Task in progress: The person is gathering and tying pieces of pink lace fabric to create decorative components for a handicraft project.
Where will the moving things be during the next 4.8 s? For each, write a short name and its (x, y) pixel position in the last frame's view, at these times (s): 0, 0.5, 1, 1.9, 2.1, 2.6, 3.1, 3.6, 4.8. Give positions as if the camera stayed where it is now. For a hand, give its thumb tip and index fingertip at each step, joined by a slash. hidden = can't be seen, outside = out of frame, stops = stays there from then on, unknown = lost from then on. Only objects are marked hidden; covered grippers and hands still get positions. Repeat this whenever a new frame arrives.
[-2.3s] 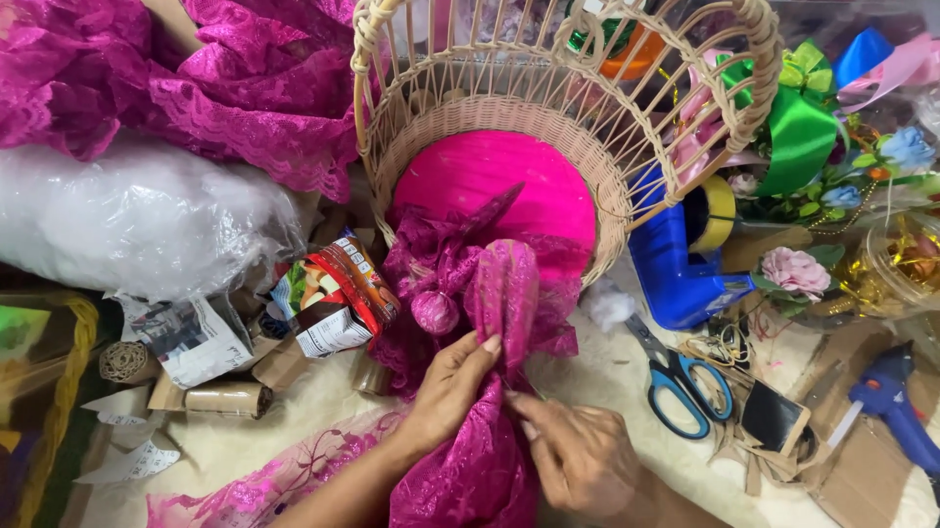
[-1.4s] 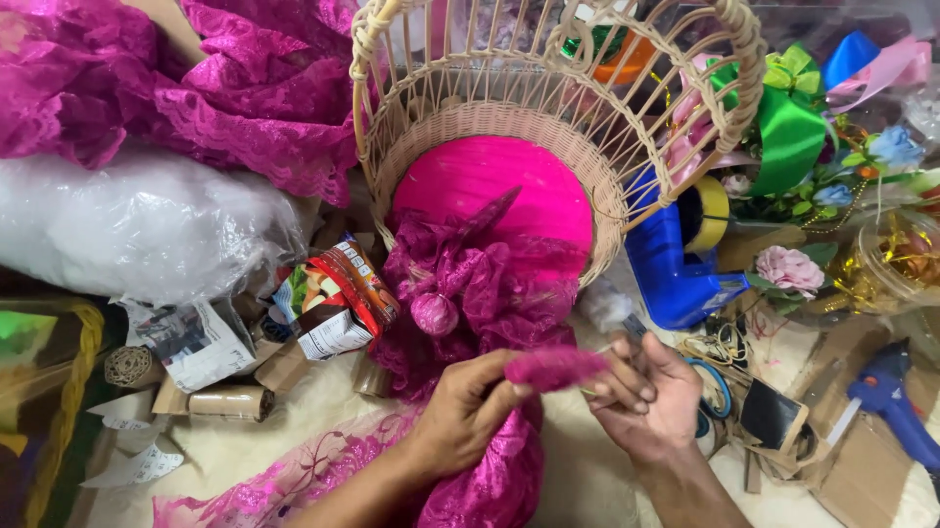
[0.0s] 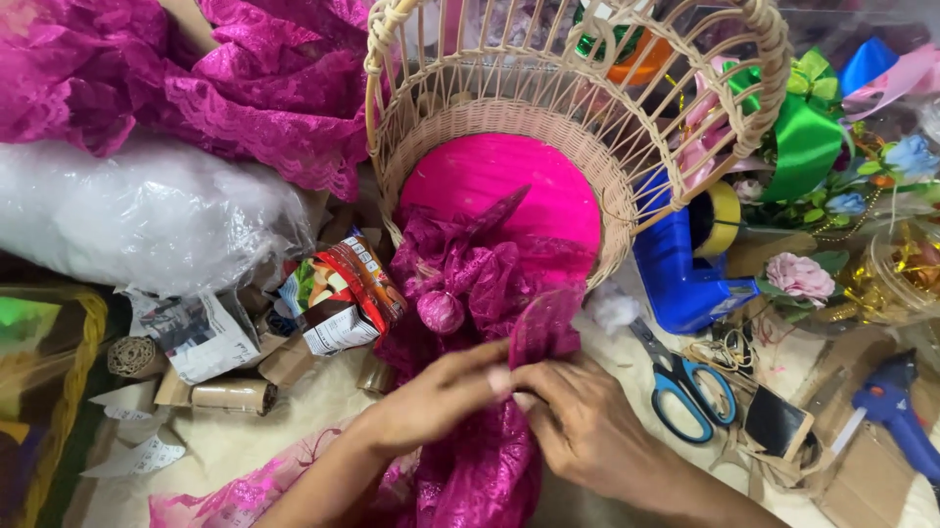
pink lace fabric with tied petal shape: (499, 425) (477, 412) (485, 410) (492, 415) (494, 417) (491, 416) (489, 417) (501, 419) (535, 421)
left hand: (504, 379)/(508, 345) (477, 320)/(449, 369) (475, 324)/(468, 366) (492, 338)/(488, 363) (494, 340)/(487, 371) (476, 332)/(471, 375) (460, 324)/(462, 366) (494, 344)/(514, 343) (528, 390)/(543, 381)
right hand: (521, 400)/(506, 388) (505, 432)/(486, 410) (514, 408)/(512, 366) (509, 393)/(521, 400) (510, 398)/(524, 407) (509, 414)/(520, 409) (514, 414)/(520, 415) (535, 382)/(530, 330) (556, 347)/(541, 330)

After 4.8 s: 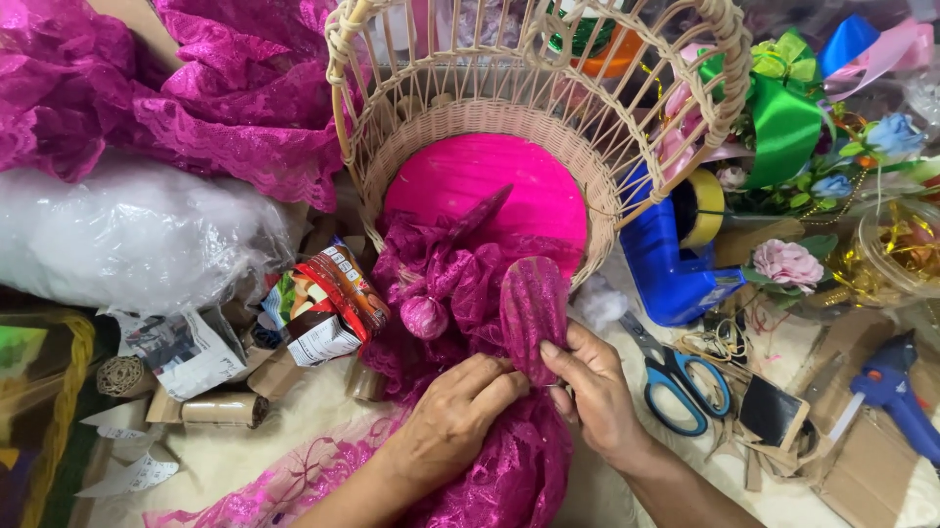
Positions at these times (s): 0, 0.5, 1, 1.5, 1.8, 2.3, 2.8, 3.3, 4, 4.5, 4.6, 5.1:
pink lace fabric with tied petal shape: (521, 422) (528, 423) (526, 431) (529, 430) (534, 429) (498, 438) (494, 437) (494, 440) (465, 416) (481, 437) stops
left hand: (510, 392)/(526, 382) (513, 392)/(529, 377) (520, 392)/(528, 387) (531, 399)/(523, 399) (511, 389)/(509, 350) (494, 361)/(514, 355) (496, 357)/(517, 354) (520, 389)/(533, 374) (474, 352)/(486, 365) (485, 371)/(498, 345) (480, 369)/(485, 352) (461, 361)/(472, 366)
right hand: (542, 346)/(527, 330) (549, 343)/(533, 323) (545, 347)/(529, 338) (554, 349)/(541, 335) (567, 348)/(549, 330) (503, 407)/(489, 385) (502, 401)/(485, 360) (501, 393)/(495, 405) (555, 361)/(577, 358) (632, 344)/(576, 317) (615, 352)/(554, 326) (503, 450)/(486, 392)

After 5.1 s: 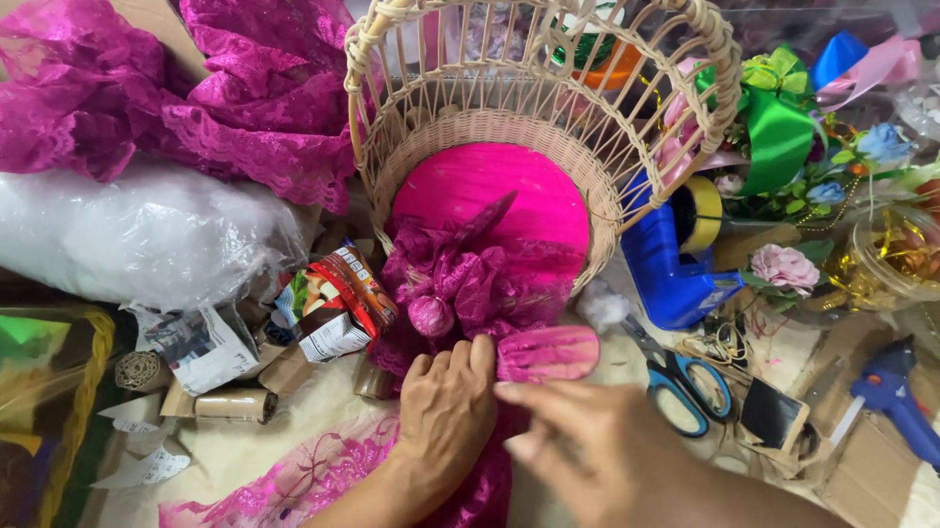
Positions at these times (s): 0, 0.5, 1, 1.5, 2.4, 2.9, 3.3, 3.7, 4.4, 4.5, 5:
pink lace fabric with tied petal shape: (492, 433) (485, 454) (468, 433) (468, 426) (513, 442) (544, 450) (543, 439) (529, 425) (530, 444) stops
pink lace bundle with ball and petal: (460, 292) (460, 292) (460, 292) (460, 292) (460, 292) (460, 292) (460, 292) (480, 303) (485, 319) (482, 316) (484, 285)
left hand: (471, 362)/(481, 368) (506, 417)/(522, 337) (471, 319)/(503, 329) (450, 310)/(492, 317) (521, 401)/(541, 396) (563, 438)/(541, 444) (535, 399)/(544, 392) (433, 322)/(442, 287) (434, 373)/(461, 324) (422, 375)/(461, 319) (455, 388)/(480, 307)
right hand: (513, 444)/(496, 389) (504, 401)/(495, 375) (507, 415)/(481, 404) (508, 426)/(495, 414) (535, 375)/(506, 348) (560, 391)/(515, 394) (587, 342)/(540, 350) (582, 308)/(569, 306) (549, 277)/(554, 225) (522, 243)/(519, 211) (508, 210)/(493, 183)

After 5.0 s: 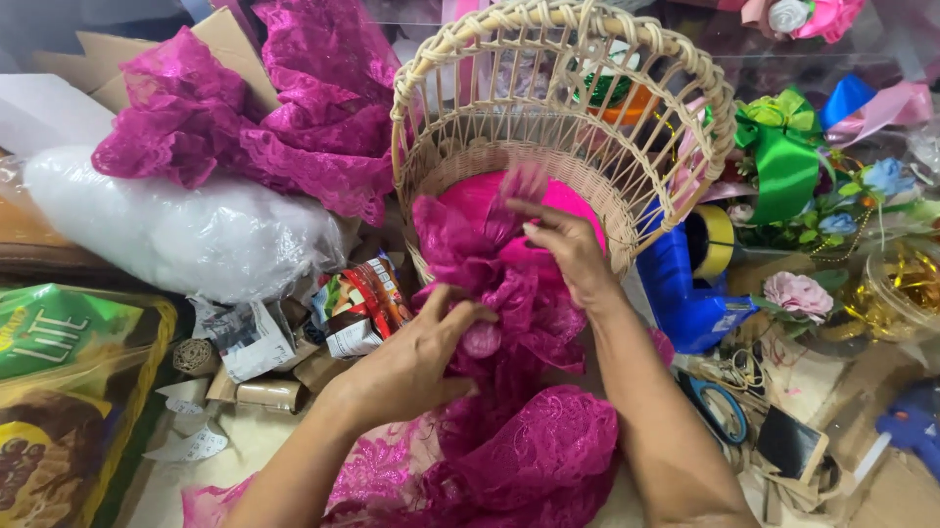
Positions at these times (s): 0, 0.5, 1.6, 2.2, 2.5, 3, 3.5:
pink lace bundle with ball and petal: (496, 286) (530, 275) (543, 270) (552, 277) (536, 266) (537, 257) (518, 242)
left hand: (468, 391)/(494, 315) (513, 350)/(532, 304) (505, 350)/(548, 285) (543, 377)/(560, 312) (534, 328)/(535, 278) (524, 304)/(528, 241) (531, 285)/(511, 226)
right hand: (525, 230)/(513, 206) (557, 210)/(553, 180) (577, 214)/(582, 188) (557, 217)/(565, 197) (543, 227)/(563, 222) (550, 222)/(560, 194) (521, 245)/(525, 200)

